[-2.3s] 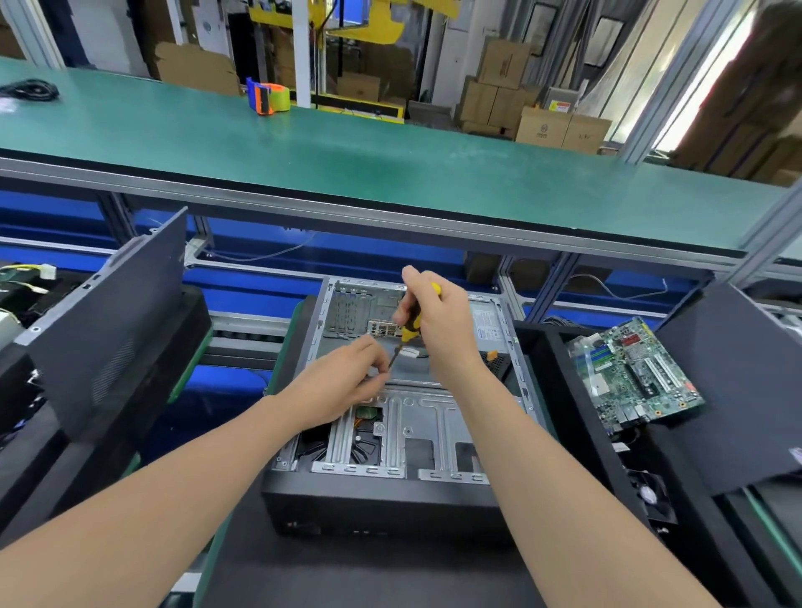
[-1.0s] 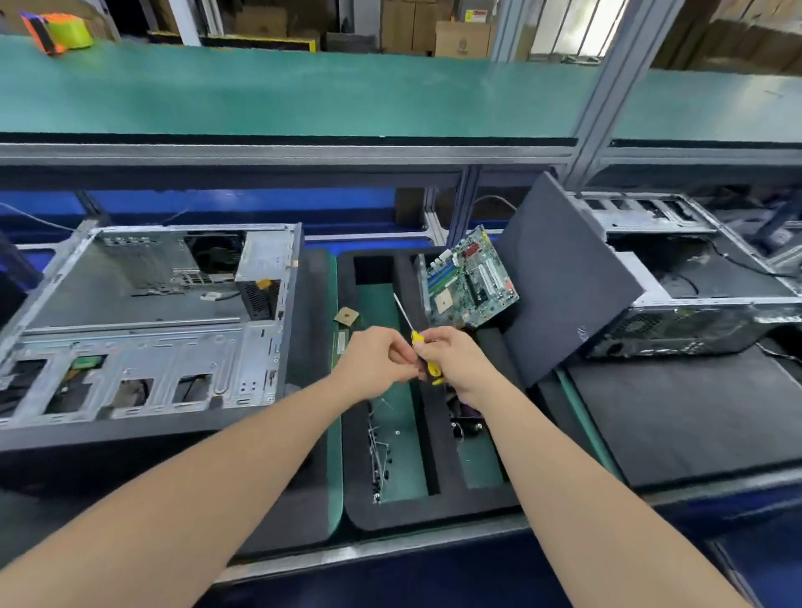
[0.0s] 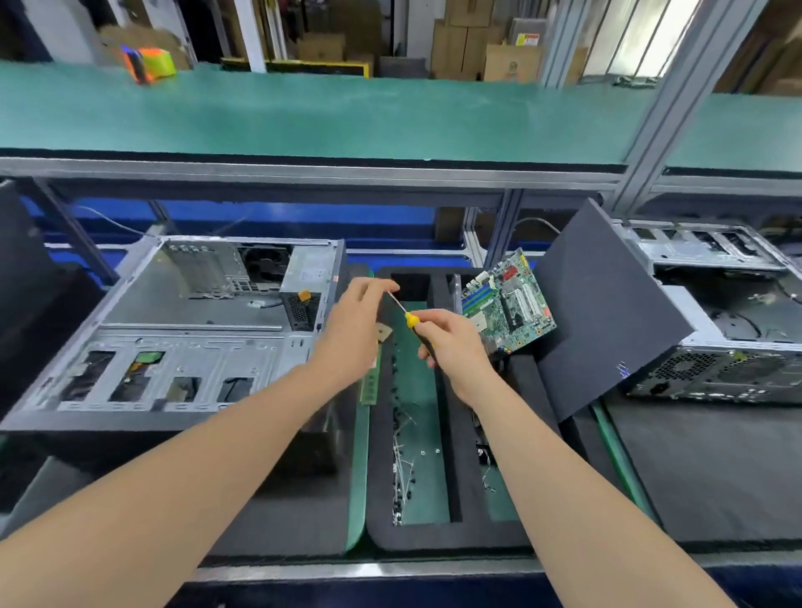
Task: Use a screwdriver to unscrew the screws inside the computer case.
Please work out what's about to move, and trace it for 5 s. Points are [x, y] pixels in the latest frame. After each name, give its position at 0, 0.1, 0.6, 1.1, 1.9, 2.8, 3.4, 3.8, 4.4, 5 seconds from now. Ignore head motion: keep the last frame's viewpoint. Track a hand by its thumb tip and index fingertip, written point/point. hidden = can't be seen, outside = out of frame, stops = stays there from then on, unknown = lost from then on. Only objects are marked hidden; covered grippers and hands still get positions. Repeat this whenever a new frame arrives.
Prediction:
yellow and black screwdriver: [414, 322] [373, 303] [126, 260] [60, 278] [42, 282] [27, 279] [45, 274] [24, 279] [22, 275] [46, 271]
left hand: [363, 323]/[393, 292] [309, 315]/[349, 274] [62, 315]/[124, 287] [14, 322]/[86, 311] [59, 306]/[92, 311] [116, 309]/[118, 301] [121, 310]/[127, 302] [135, 314]/[148, 302] [125, 310]/[140, 290] [136, 312]/[150, 307]
right hand: [418, 326]/[409, 321] [380, 308]/[373, 300] [123, 241]/[132, 229] [42, 255]/[64, 253] [39, 274]/[27, 251] [5, 243]/[11, 265] [50, 224]/[36, 247] [24, 228]/[20, 262] [2, 238]/[9, 254] [56, 228]/[37, 260]

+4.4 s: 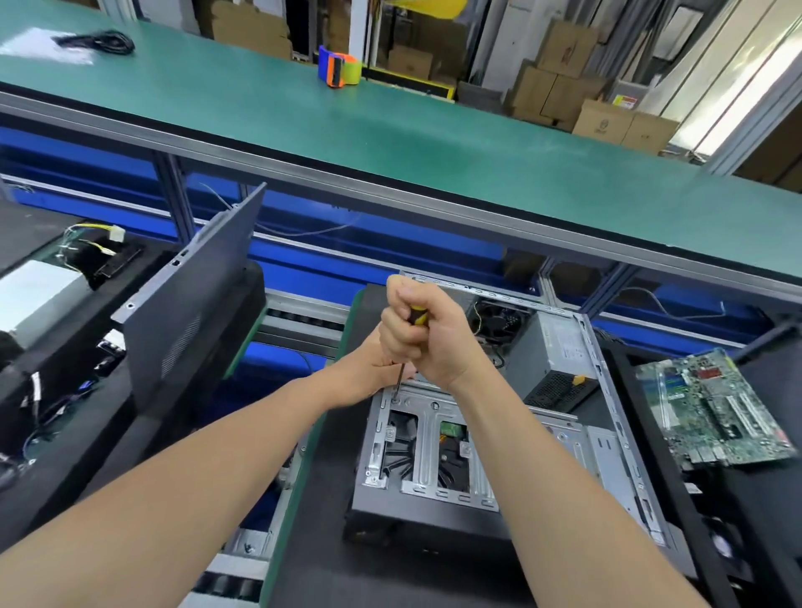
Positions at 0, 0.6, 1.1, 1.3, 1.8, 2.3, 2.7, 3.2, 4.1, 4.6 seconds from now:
yellow and black screwdriver: [410, 341] [417, 335] [412, 347] [417, 342] [416, 329] [401, 354] [418, 347] [413, 350] [425, 351] [427, 348]
left hand: [418, 368]/[423, 345] [416, 368]/[410, 358] [408, 366]/[417, 349] [413, 370]/[423, 341] [421, 366]/[431, 357] [407, 364]/[404, 361] [418, 368]/[414, 359] [419, 373]/[406, 382] [439, 384]/[407, 379] [414, 365]/[419, 371]
right hand: [392, 294]/[403, 315] [439, 291]/[411, 321] [392, 304]/[418, 331] [401, 292]/[410, 331] [440, 287]/[404, 300] [370, 299]/[411, 335] [418, 281]/[414, 322] [422, 292]/[400, 318] [439, 282]/[425, 313] [414, 293]/[433, 327]

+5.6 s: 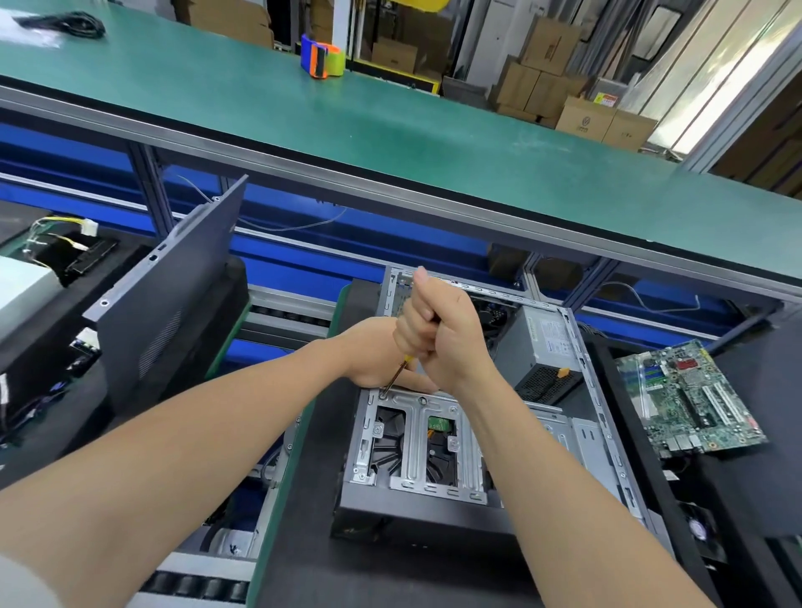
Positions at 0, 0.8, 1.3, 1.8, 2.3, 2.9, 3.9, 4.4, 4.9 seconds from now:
left hand: [400, 367]/[386, 373] [442, 382]/[403, 389] [441, 384]/[397, 386] [436, 381]/[384, 366] [437, 382]/[386, 374] [440, 385]/[398, 381] [440, 383]/[401, 386] [440, 382]/[406, 381] [407, 378]/[382, 380]
right hand: [412, 277]/[430, 320] [381, 328]/[408, 329] [399, 335]/[405, 328] [430, 305]/[438, 317] [400, 321]/[430, 336] [393, 329]/[414, 323] [394, 332]/[414, 323] [398, 334]/[409, 330] [404, 306]/[428, 324]

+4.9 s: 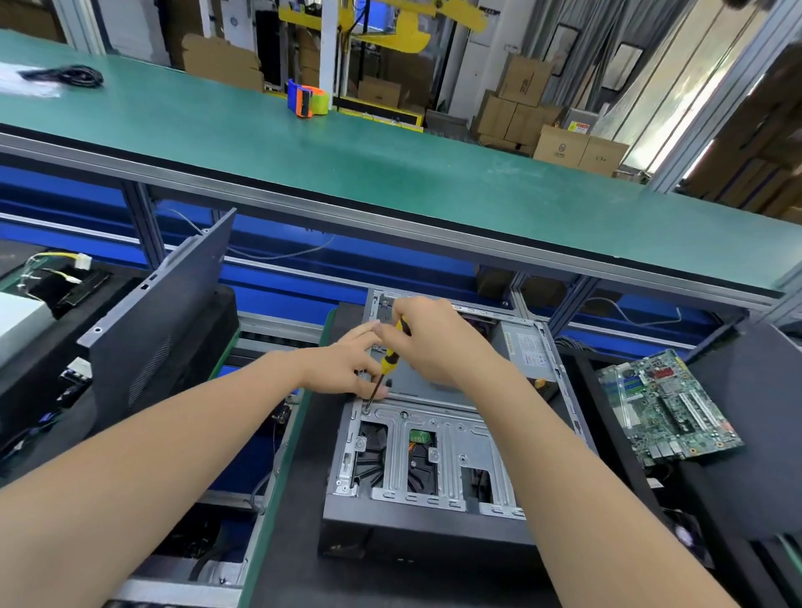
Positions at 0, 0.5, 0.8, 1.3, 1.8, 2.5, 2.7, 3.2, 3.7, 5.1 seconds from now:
yellow and black screwdriver: [391, 357] [394, 362] [392, 360] [381, 353] [386, 352] [408, 337] [431, 326] [514, 355] [641, 402] [641, 532]
left hand: [389, 393]/[365, 396] [385, 403]/[370, 400] [385, 402]/[380, 390] [378, 388]/[395, 375] [373, 411]/[354, 401] [373, 388]/[366, 382] [370, 370]/[364, 376] [439, 371]/[438, 377] [608, 394]/[605, 414] [618, 537]/[625, 538]
right hand: [381, 323]/[404, 339] [397, 355]/[390, 350] [379, 340]/[386, 337] [367, 334]/[375, 326] [383, 332]/[380, 317] [408, 309]/[407, 296] [435, 299]/[439, 295] [518, 367]/[532, 363] [615, 398]/[617, 416] [639, 552]/[637, 561]

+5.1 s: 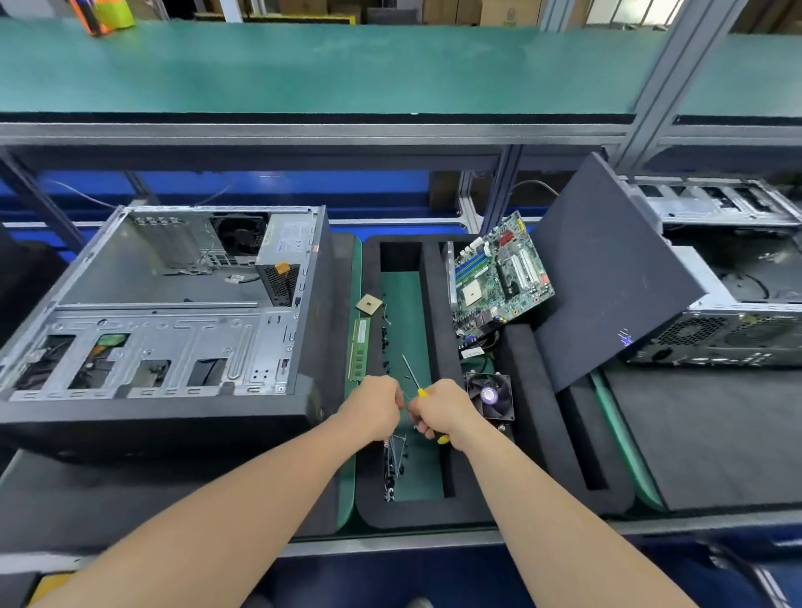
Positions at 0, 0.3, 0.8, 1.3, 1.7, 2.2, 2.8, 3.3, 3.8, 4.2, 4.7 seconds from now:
yellow and black screwdriver: [424, 396] [422, 336] [263, 237] [95, 257] [85, 267] [80, 279] [81, 278] [81, 279] [39, 289] [23, 288] [39, 295]
left hand: [382, 403]/[400, 404] [395, 331]/[412, 333] [221, 260]/[247, 261] [40, 274]/[96, 271] [60, 308]/[109, 309] [66, 318]/[110, 322] [69, 320]/[107, 319] [73, 323]/[106, 318] [87, 321]/[98, 332] [122, 311]/[114, 320] [123, 309]/[133, 325]
right hand: [418, 414]/[416, 423] [418, 343]/[415, 354] [274, 253]/[273, 234] [99, 246]/[105, 231] [64, 243]/[90, 245] [64, 258]/[80, 259] [61, 259]/[80, 257] [61, 258]/[77, 256] [33, 287]/[21, 274] [3, 270]/[15, 266] [31, 227]/[41, 262]

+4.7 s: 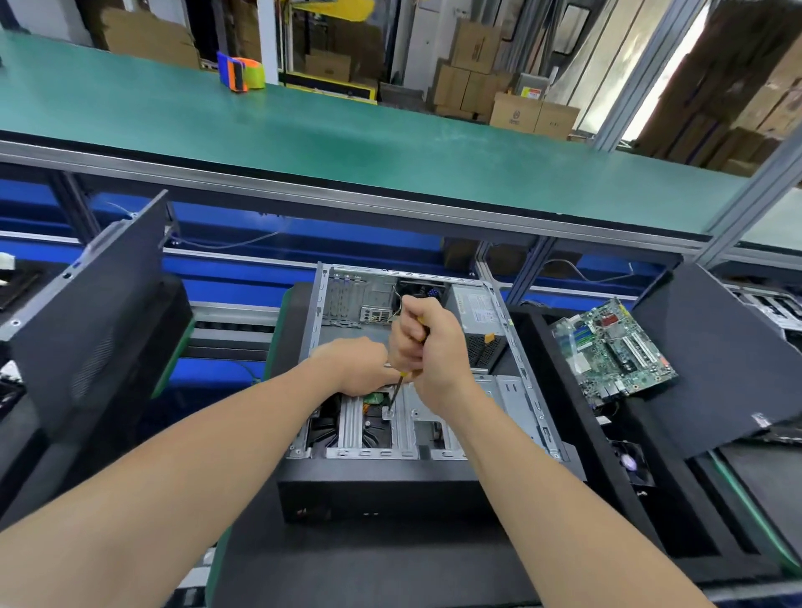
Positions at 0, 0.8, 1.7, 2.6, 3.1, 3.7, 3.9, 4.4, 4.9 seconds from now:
left hand: [402, 372]/[374, 384] [411, 372]/[387, 375] [410, 403]/[382, 382] [408, 401]/[369, 376] [416, 401]/[381, 390] [410, 398]/[372, 374] [405, 394]/[374, 373] [412, 402]/[373, 373] [414, 403]/[383, 379]
right hand: [402, 303]/[419, 336] [422, 298]/[401, 308] [360, 299]/[399, 335] [400, 305]/[408, 331] [358, 319]/[407, 337] [426, 292]/[400, 311] [446, 301]/[414, 315] [394, 289]/[418, 324] [389, 307]/[419, 337]

